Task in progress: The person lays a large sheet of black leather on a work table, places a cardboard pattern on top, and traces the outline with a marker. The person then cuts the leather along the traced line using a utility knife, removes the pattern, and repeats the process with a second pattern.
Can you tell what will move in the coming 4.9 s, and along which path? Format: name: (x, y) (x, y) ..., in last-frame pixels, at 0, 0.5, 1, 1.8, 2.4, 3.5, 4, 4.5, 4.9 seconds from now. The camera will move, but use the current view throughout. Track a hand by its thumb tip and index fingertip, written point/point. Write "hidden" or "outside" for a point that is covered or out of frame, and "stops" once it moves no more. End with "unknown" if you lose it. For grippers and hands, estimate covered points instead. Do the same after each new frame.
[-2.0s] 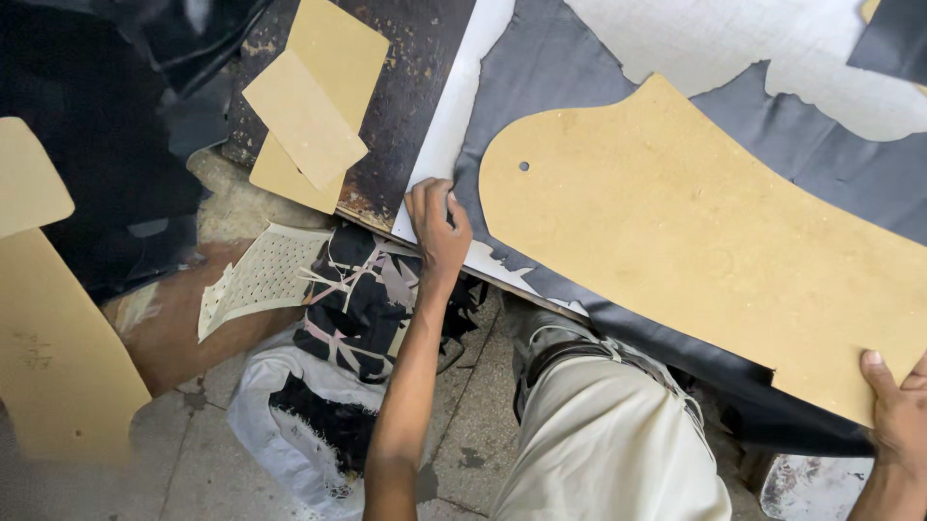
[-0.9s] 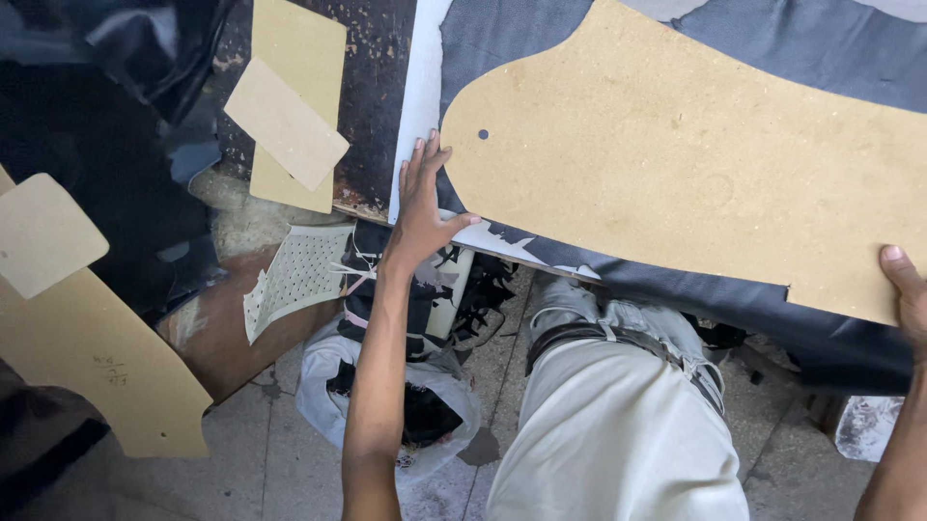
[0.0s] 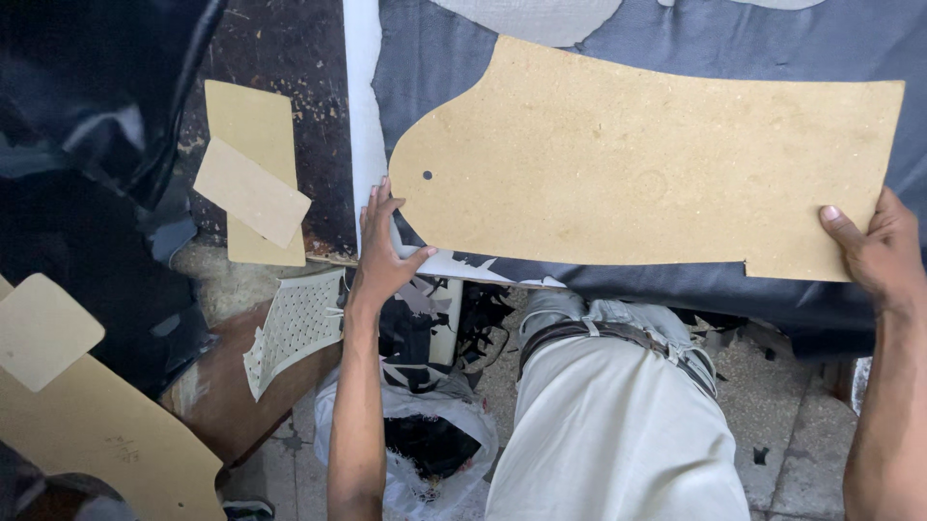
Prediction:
large tan cardboard sleeve pattern: (645, 166) (619, 166) (634, 160) (650, 162) (501, 239) (611, 163) (630, 159) (614, 155) (622, 171)
left hand: (435, 251)/(403, 198) (434, 240)/(404, 187) (458, 236)/(422, 183) (440, 237)/(425, 179) (440, 203)/(422, 173) (477, 222)/(441, 170) (520, 167)/(482, 124) (550, 82)/(499, 35) (541, 74)/(503, 32)
right hand: (822, 209)/(833, 189) (816, 212)/(833, 188) (832, 201)/(843, 174) (829, 209)/(847, 185) (712, 478)/(687, 407) (839, 202)/(868, 198) (643, 68)/(666, 29) (540, 8)/outside outside

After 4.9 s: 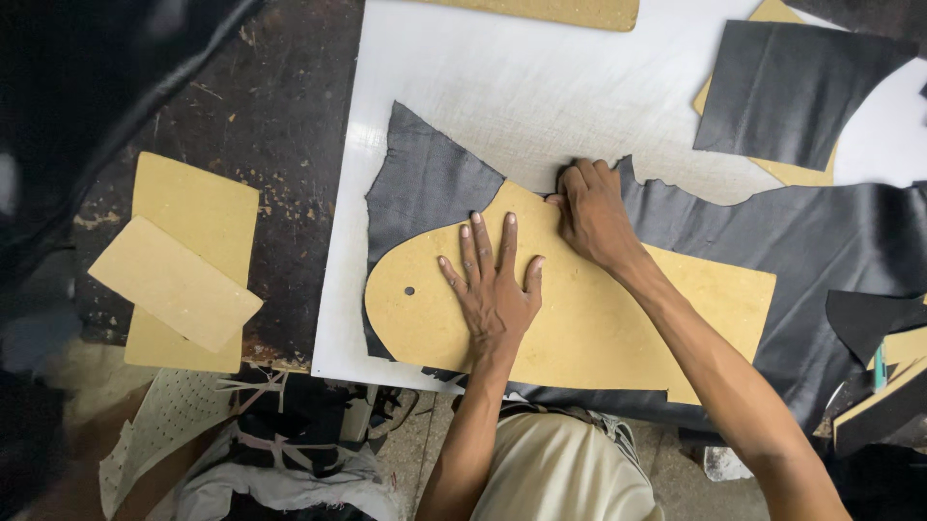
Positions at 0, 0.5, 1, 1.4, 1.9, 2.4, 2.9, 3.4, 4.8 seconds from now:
large tan cardboard sleeve pattern: (568, 301) (568, 301) (568, 301) (568, 301) (568, 301) (568, 301) (568, 301) (568, 301) (586, 327)
left hand: (537, 259)/(508, 217) (501, 199)/(490, 161) (478, 181)/(486, 177) (478, 186)/(486, 185) (487, 235)/(485, 214) (498, 300)/(484, 258) (502, 297)/(488, 257) (506, 300)/(495, 257) (468, 327)/(458, 286)
right hand: (554, 197)/(566, 192) (515, 252)/(511, 222) (509, 254)/(505, 218) (510, 257)/(503, 220) (513, 276)/(508, 244) (482, 233)/(506, 223) (492, 207)/(503, 221) (497, 224)/(512, 229) (546, 232)/(556, 236)

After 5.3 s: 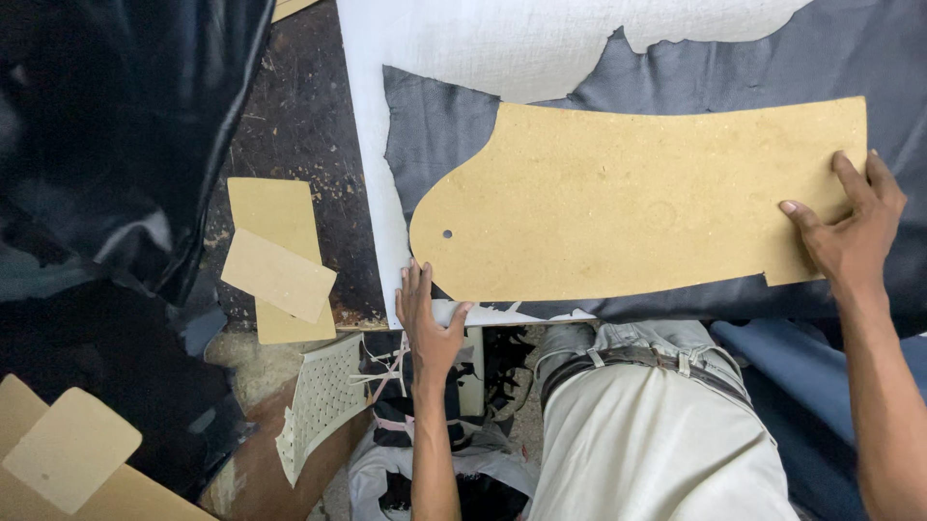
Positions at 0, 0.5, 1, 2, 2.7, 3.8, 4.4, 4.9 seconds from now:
large tan cardboard sleeve pattern: (637, 203) (647, 203) (654, 199) (656, 193) (657, 194) (625, 212) (637, 204) (638, 201)
left hand: (472, 305)/(427, 266) (449, 307)/(424, 268) (451, 307)/(423, 264) (458, 313)/(430, 275) (455, 313)/(430, 276) (454, 313)/(432, 281) stops
right hand: (789, 213)/(842, 175) (784, 220)/(839, 176) (782, 215)/(838, 169) (786, 230)/(835, 181) (781, 235)/(835, 180) (765, 247)/(821, 178) (765, 233)/(783, 192) (767, 237)/(776, 211)

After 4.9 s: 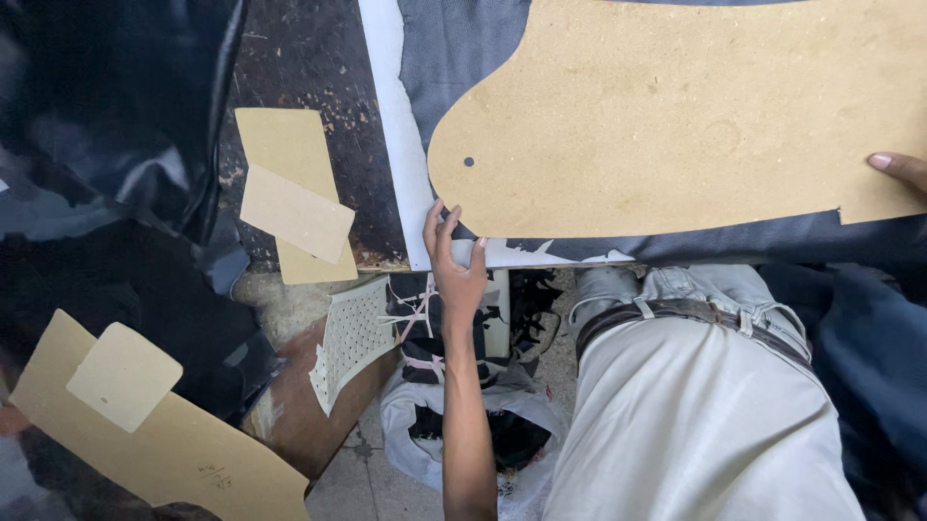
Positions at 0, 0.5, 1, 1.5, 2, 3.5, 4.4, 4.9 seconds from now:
large tan cardboard sleeve pattern: (692, 119) (694, 120) (693, 121) (697, 124) (693, 112) (702, 105) (529, 191) (781, 183)
left hand: (483, 241)/(461, 209) (484, 243)/(461, 209) (483, 244)/(459, 211) (477, 241)/(458, 210) (477, 226)/(461, 215) (497, 194)/(473, 191) (606, 340)/(600, 358) (682, 269)/(719, 256)
right hand: (852, 154)/(866, 123) (841, 167)/(873, 125) (835, 176)/(885, 122) (839, 177)/(919, 85) (847, 183)/outside (875, 157)/outside (820, 280)/(797, 254) outside

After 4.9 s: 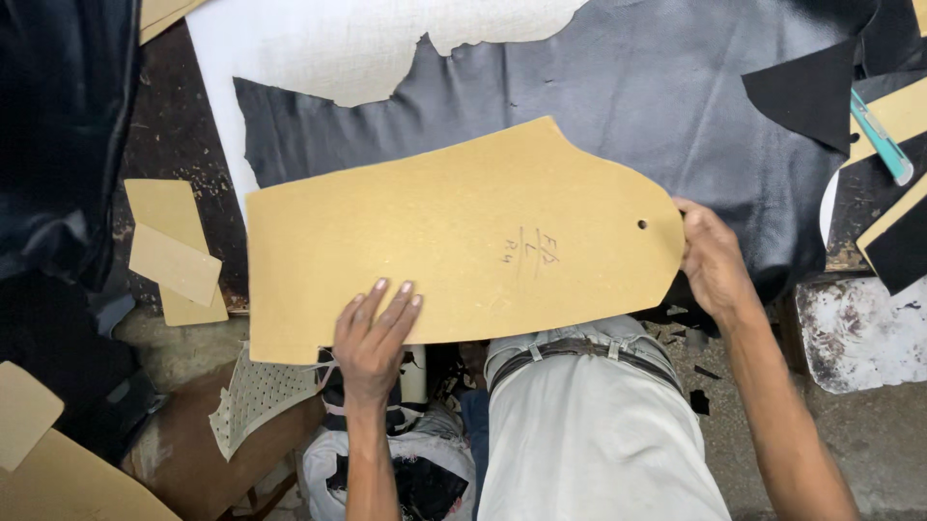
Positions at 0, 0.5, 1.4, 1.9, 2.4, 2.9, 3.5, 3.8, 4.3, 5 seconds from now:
large tan cardboard sleeve pattern: (466, 243) (479, 202) (462, 204) (464, 202) (469, 196) (463, 197) (462, 198) (462, 199) (459, 198) (454, 196)
left hand: (397, 309)/(415, 298) (354, 284)/(344, 257) (301, 283)/(288, 264) (305, 283)/(289, 262) (307, 273)/(296, 259) (307, 275)/(296, 259) (288, 269)/(277, 252) (241, 266)/(230, 239) (253, 258)/(241, 243) (296, 244)/(296, 248)
right hand: (697, 218)/(670, 207) (667, 209)/(686, 194) (659, 219)/(684, 215) (659, 217)/(683, 212) (669, 214)/(691, 207) (674, 211)/(695, 203) (673, 211)/(695, 206) (667, 209)/(693, 203) stops

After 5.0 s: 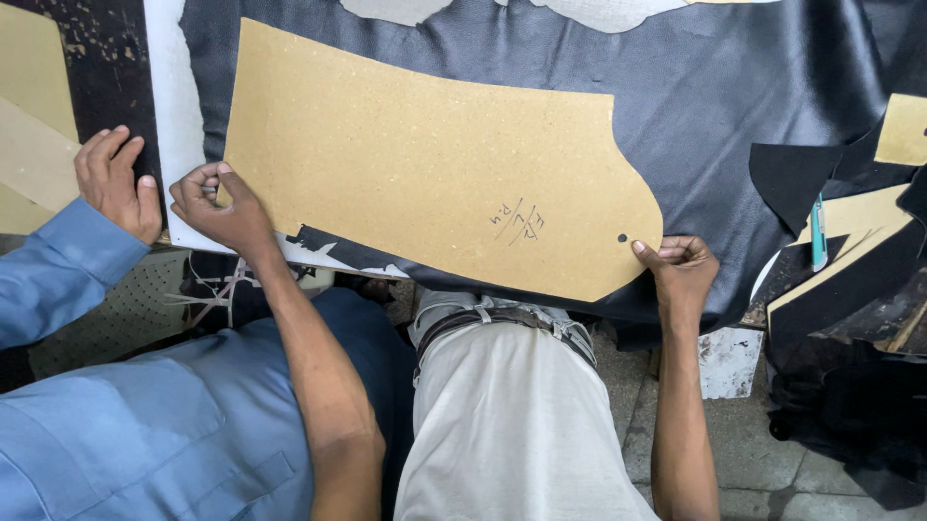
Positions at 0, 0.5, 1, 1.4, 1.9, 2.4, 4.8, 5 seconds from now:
large tan cardboard sleeve pattern: (442, 174) (444, 176) (453, 180) (443, 161) (443, 161) (443, 161) (516, 171) (451, 190)
large black leather sheet: (529, 156) (529, 156) (529, 156) (521, 154) (509, 150) (523, 122) (359, 113) (359, 113)
left hand: (227, 172)/(225, 177) (221, 170)/(215, 176) (144, 177)/(136, 139) (205, 89)/(185, 68) (225, 17)/(210, 22) (215, 3)/(197, 10) (385, 325)/(381, 325) (492, 342)/(509, 342)
right hand: (639, 243)/(659, 247) (637, 244)/(658, 249) (634, 244)/(652, 248) (818, 118)/(892, 105) (853, 55)/(855, 72) outside/(907, 5) (654, 219)/(657, 207) unknown

